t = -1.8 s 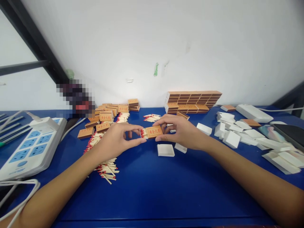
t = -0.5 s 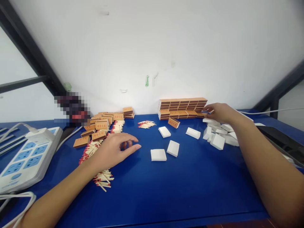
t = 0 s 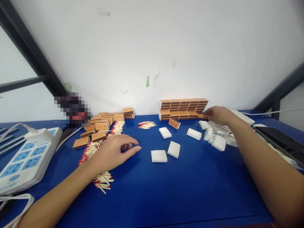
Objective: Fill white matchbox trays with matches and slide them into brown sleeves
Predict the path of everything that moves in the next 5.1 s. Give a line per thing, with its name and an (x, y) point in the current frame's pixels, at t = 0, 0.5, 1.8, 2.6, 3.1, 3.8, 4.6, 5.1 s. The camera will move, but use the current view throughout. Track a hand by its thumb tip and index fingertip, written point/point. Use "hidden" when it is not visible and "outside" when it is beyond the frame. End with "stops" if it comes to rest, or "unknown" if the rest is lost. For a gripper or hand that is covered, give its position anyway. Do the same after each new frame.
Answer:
white matchbox tray: (165, 132) (165, 132) (165, 132) (165, 132) (165, 132) (144, 139) (138, 150) (139, 149)
left hand: (140, 147)/(139, 146) (140, 148)/(139, 146) (138, 148)/(138, 146) (138, 148)/(138, 147) (137, 147)/(137, 145) (139, 150)/(138, 138) (138, 158)/(135, 150) (138, 155)/(137, 149)
right hand: (204, 116)/(204, 117) (206, 116)/(203, 114) (195, 115)/(201, 112) (193, 111)/(196, 112) (175, 121)/(179, 123) (149, 145)/(152, 146) (145, 129)/(148, 131) (152, 137)/(155, 140)

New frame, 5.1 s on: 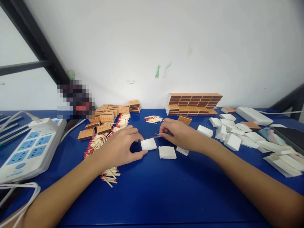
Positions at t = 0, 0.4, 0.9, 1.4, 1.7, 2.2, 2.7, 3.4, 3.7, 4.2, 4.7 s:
red-tipped match: hidden hidden hidden hidden (155, 123) (158, 133) (158, 135) (148, 144) hidden hidden hidden
right hand: (160, 133)/(163, 136) (156, 136)/(159, 137) (155, 137)/(158, 140) (154, 124)/(153, 124) (154, 124)/(153, 126) (161, 131)/(163, 133) (163, 133)/(166, 136) (153, 138)/(154, 141) (154, 126)/(154, 126) (154, 124)/(156, 127) (159, 128)/(161, 132)

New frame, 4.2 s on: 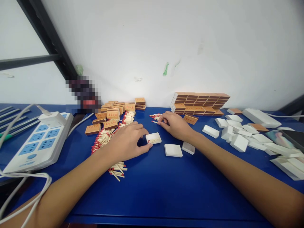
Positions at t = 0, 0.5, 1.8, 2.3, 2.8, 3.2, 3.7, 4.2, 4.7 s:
red-tipped match: hidden hidden (156, 123) (158, 125) (156, 124) (155, 131) (153, 139) (153, 140) hidden
right hand: (159, 122)/(161, 124) (164, 126)/(166, 129) (161, 123)/(163, 125) (164, 125)/(165, 127) (160, 124)/(161, 126) (160, 129)/(162, 132) (157, 137)/(160, 140) (157, 138)/(159, 141) (161, 128)/(161, 131)

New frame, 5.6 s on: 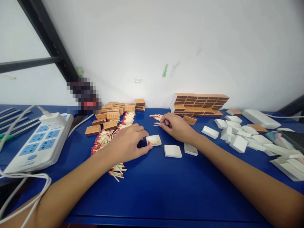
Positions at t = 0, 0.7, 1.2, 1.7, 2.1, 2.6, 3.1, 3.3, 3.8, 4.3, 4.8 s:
red-tipped match: (157, 124) (152, 139) hidden hidden hidden hidden hidden hidden hidden hidden hidden
red-tipped match: hidden hidden hidden hidden (156, 123) (163, 119) (161, 119) (158, 121) (150, 137) hidden hidden
right hand: (161, 124)/(162, 125) (157, 136)/(159, 138) (161, 121)/(163, 124) (161, 121)/(162, 122) (160, 123)/(162, 125) (161, 122)/(160, 123) (161, 120)/(160, 121) (161, 121)/(163, 123) (153, 134)/(156, 136) (161, 121)/(161, 123) (159, 124)/(159, 127)

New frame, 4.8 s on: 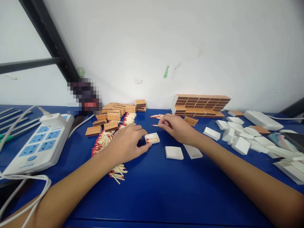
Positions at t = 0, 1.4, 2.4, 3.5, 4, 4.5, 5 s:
white matchbox tray: (152, 138) hidden (156, 143) (155, 142) (153, 140) (156, 142) (154, 139)
red-tipped match: hidden hidden hidden (160, 122) (153, 138) hidden hidden
left hand: (150, 143)/(147, 137) (151, 149)/(144, 148) (152, 149)/(150, 142) (151, 147)/(149, 141) (150, 144)/(147, 139) (151, 148)/(150, 142) (150, 144)/(148, 139)
right hand: (160, 125)/(161, 128) (154, 146)/(149, 152) (164, 121)/(164, 122) (163, 121)/(166, 123) (157, 135)/(158, 137) (163, 121)/(164, 123) (163, 120)/(165, 123)

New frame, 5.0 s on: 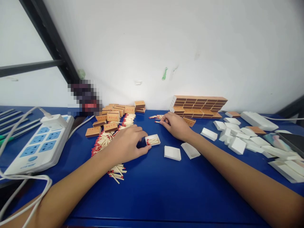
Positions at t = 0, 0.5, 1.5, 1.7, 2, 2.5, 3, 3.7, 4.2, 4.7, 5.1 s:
red-tipped match: hidden hidden (160, 122) (161, 122) (161, 122) (160, 123) (150, 137) hidden hidden hidden hidden
red-tipped match: hidden hidden hidden hidden hidden hidden hidden hidden (160, 120) (160, 121) (151, 143)
right hand: (161, 122)/(163, 124) (161, 124)/(163, 127) (163, 121)/(164, 123) (168, 120)/(168, 122) (167, 120)/(167, 122) (164, 122)/(164, 123) (155, 135)/(156, 138) (163, 121)/(165, 121) (163, 120)/(165, 122) (164, 120)/(166, 122) (157, 135)/(157, 138)

